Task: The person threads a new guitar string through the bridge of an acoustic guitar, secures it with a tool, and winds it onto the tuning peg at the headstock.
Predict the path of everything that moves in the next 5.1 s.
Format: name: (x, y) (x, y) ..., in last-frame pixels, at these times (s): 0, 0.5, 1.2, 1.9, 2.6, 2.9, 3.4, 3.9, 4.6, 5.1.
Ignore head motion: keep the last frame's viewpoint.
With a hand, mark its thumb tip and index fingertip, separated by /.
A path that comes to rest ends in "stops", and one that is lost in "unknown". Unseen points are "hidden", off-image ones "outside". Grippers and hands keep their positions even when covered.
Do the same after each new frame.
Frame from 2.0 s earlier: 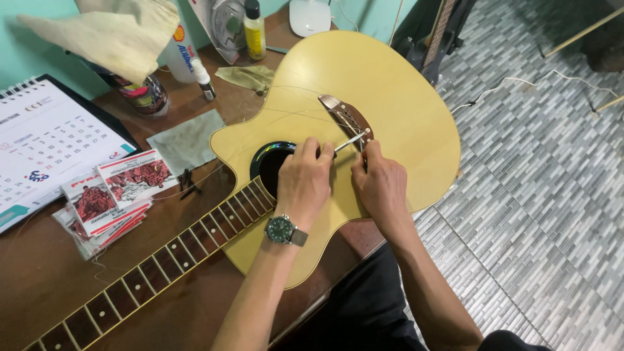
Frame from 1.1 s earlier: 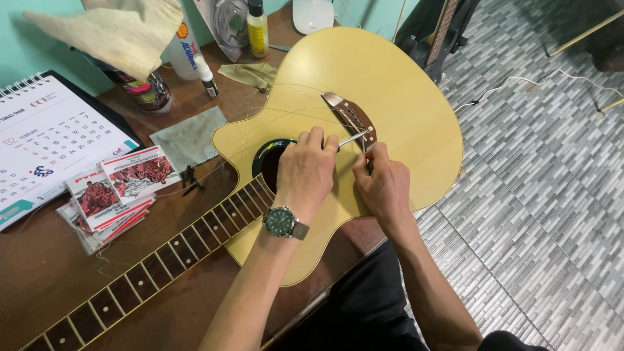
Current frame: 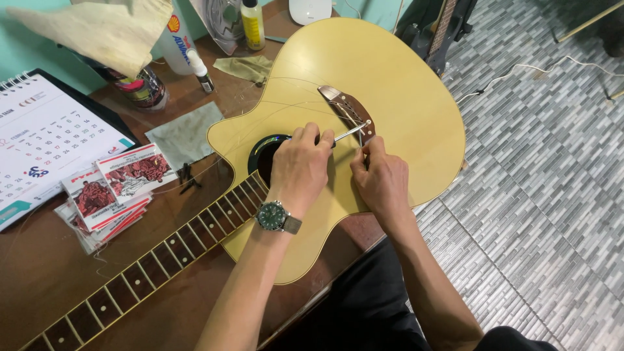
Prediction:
small green-handled tool: (364, 152) (363, 152) (362, 152) (364, 151) (363, 153) (363, 152) (363, 151) (363, 153) (363, 152) (395, 140)
right hand: (358, 153)/(366, 155) (357, 153)/(366, 155) (356, 155)/(366, 154) (360, 152)/(367, 156) (358, 152)/(366, 157) (358, 153)/(366, 157) (358, 153)/(367, 157) (359, 153)/(366, 157) (359, 153)/(366, 157) (393, 150)/(398, 146)

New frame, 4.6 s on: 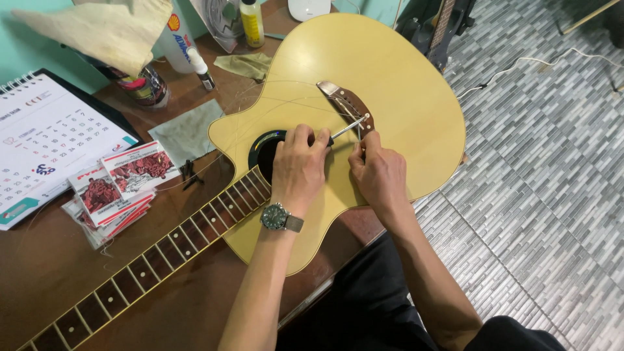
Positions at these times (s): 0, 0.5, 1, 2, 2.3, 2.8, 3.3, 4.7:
black-handled screwdriver: (332, 137) (333, 139) (333, 139) (327, 163) (328, 164) (329, 165) (329, 162) (195, 148)
small green-handled tool: (362, 146) (393, 134) (376, 115) (379, 122) (376, 120) (381, 117) (376, 118) (371, 121)
left hand: (328, 147)/(326, 134) (327, 149)/(326, 135) (328, 152)/(328, 135) (324, 175)/(319, 158) (324, 176)/(318, 158) (324, 177)/(319, 156) (323, 175)/(318, 155) (327, 171)/(329, 166)
right hand: (358, 147)/(365, 151) (392, 144)/(396, 140) (366, 117)/(364, 115) (369, 119)/(368, 119) (366, 119)/(366, 116) (369, 115)/(370, 117) (371, 118)/(369, 117) (370, 123)/(384, 128)

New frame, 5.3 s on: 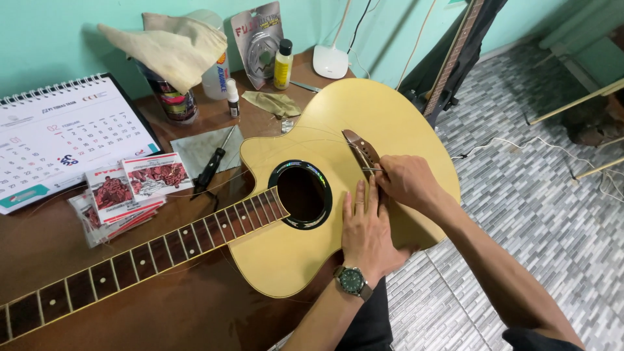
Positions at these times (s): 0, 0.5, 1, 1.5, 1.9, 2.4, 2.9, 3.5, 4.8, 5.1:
small green-handled tool: (376, 169) (378, 165) (378, 165) (379, 164) (380, 168) (380, 162) (384, 158) (380, 164) (249, 130) (240, 142)
left hand: (415, 248)/(384, 204) (406, 248)/(384, 201) (412, 251)/(386, 205) (399, 250)/(388, 190) (397, 247)/(388, 193) (399, 247)/(388, 193) (416, 247)/(387, 190) (405, 245)/(387, 188) (354, 205)/(353, 185) (403, 237)/(386, 184)
right hand: (379, 175)/(390, 175) (378, 170)/(390, 172) (379, 170)/(393, 172) (380, 170)/(394, 171) (385, 175)/(397, 175) (381, 167)/(396, 170) (380, 162)/(396, 173) (388, 168)/(389, 167) (259, 117)/(266, 122) (389, 126)/(402, 133)

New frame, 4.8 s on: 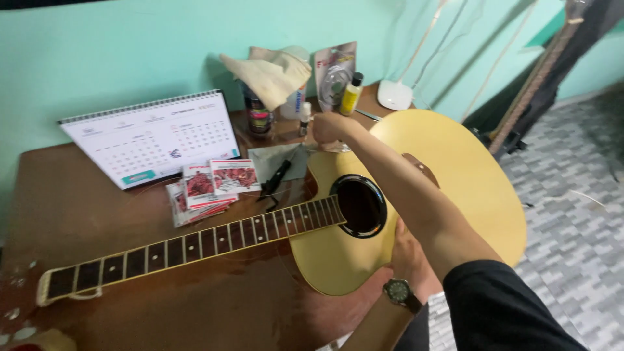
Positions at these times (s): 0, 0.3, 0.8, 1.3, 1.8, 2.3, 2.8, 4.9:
yellow acoustic guitar: (395, 198) (395, 198) (395, 198) (395, 198) (395, 198) (395, 198) (395, 198) (337, 224)
small green-handled tool: (310, 145) (302, 157) stops
left hand: (400, 229)/(401, 209) (453, 266)/(439, 210) (447, 242)/(433, 202) (454, 252)/(433, 194) (450, 252)/(433, 194) (450, 253)/(432, 194) (448, 254)/(433, 193) outside
right hand: (319, 135)/(325, 140) (447, 154)/(460, 162) (431, 185)/(441, 196) (432, 186)/(445, 197) (430, 187)/(444, 196) (429, 185)/(443, 196) (432, 191)/(447, 202) (292, 231)/(297, 205)

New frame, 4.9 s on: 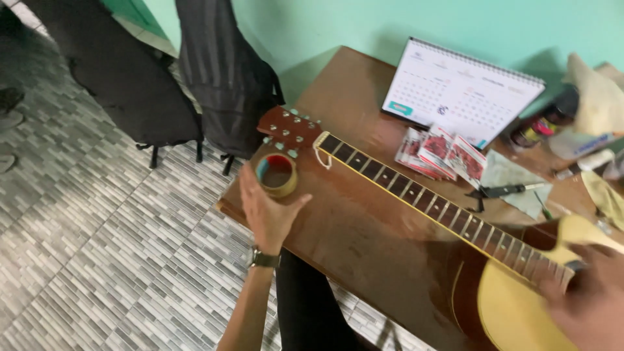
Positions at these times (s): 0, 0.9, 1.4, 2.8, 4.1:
yellow acoustic guitar: (561, 288) (549, 278) (593, 311) outside outside
roll of tan tape: (277, 175) (273, 156) (285, 155) hidden hidden
left hand: (311, 195)/(248, 165) (305, 155)/(244, 135) (338, 184)/(332, 171) outside outside
right hand: (501, 252)/(526, 237) (448, 240)/(453, 203) (439, 242)/(456, 208) outside outside

